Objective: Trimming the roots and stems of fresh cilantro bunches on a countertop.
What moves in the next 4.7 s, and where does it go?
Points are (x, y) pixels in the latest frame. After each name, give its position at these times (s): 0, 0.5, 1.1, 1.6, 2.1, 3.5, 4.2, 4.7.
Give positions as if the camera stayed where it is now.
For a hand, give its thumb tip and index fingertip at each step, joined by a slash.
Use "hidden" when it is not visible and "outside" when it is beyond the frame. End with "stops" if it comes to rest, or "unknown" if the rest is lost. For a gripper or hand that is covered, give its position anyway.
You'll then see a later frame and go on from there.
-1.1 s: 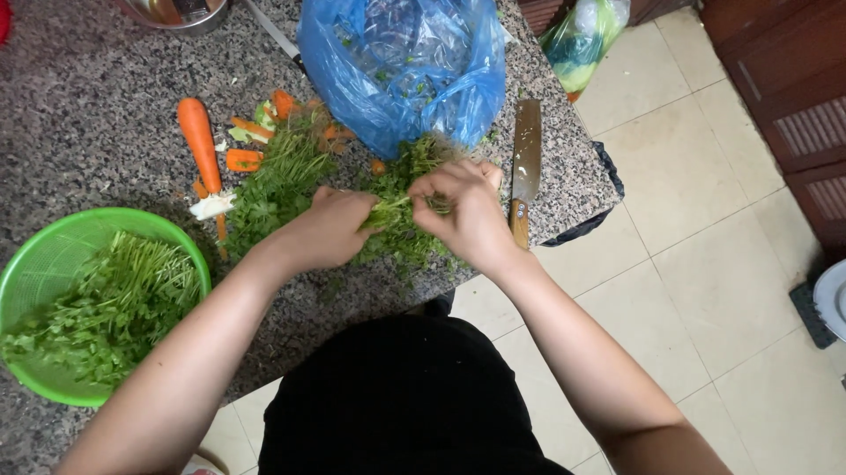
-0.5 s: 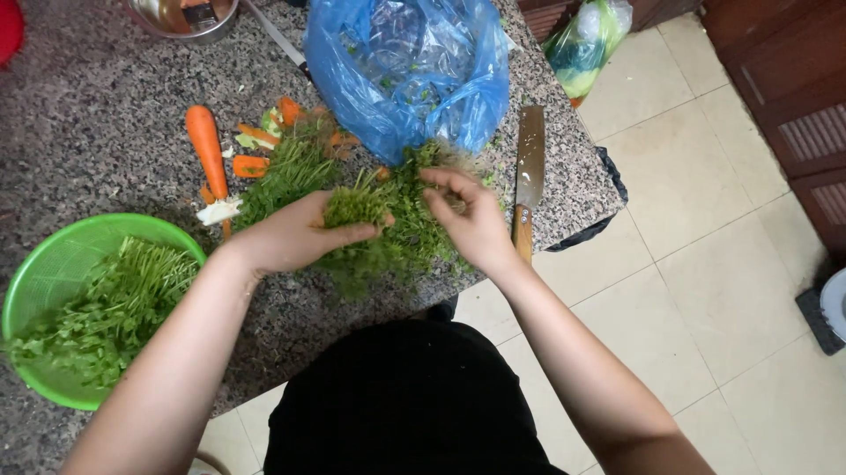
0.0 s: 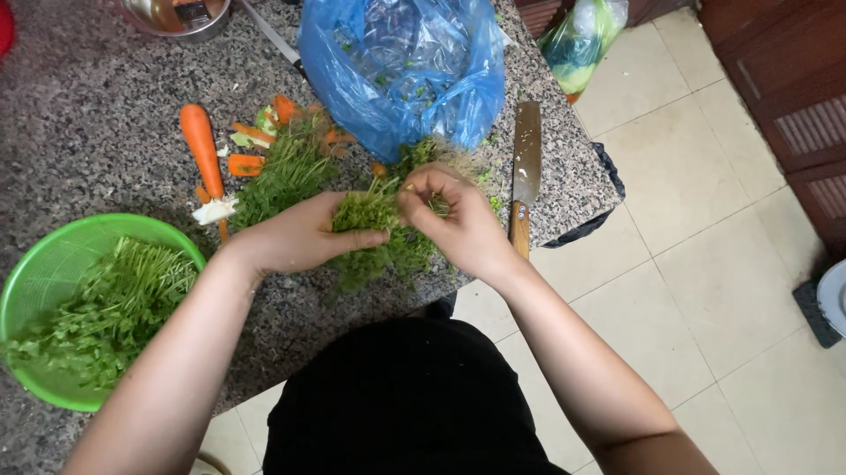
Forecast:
bunch of fresh cilantro: (365, 232) (367, 227) (371, 228) (370, 231) (364, 232) (369, 225) (406, 233) (402, 229)
left hand: (384, 243)/(387, 209) (387, 236)/(370, 193) (385, 239)/(380, 212) (385, 242)/(376, 209) (385, 244)/(383, 192) (389, 233)/(377, 158) (408, 247)/(421, 230) (423, 240)/(424, 241)
right hand: (403, 202)/(403, 204) (442, 170)/(437, 173) (420, 206)/(422, 190) (451, 182)/(447, 177) (398, 215)/(399, 199) (421, 206)/(431, 155) (422, 177)/(423, 167) (420, 181)/(423, 162)

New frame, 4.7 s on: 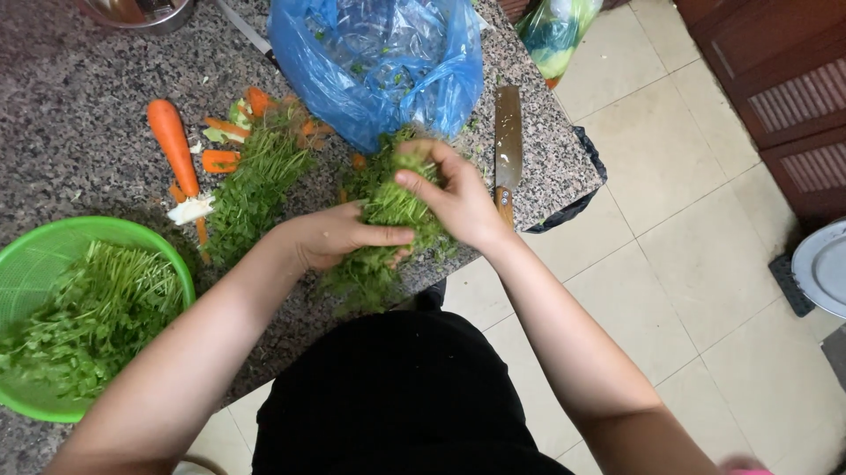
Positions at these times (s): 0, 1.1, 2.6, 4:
bunch of fresh cilantro: (386, 227) (368, 207) (383, 211) (384, 221)
left hand: (407, 238)/(410, 238) (385, 224)/(393, 219) (396, 220)/(397, 229) (396, 225)/(398, 230)
right hand: (402, 177)/(404, 158) (468, 139)/(451, 132) (498, 119)/(485, 144) (530, 109)/(522, 133)

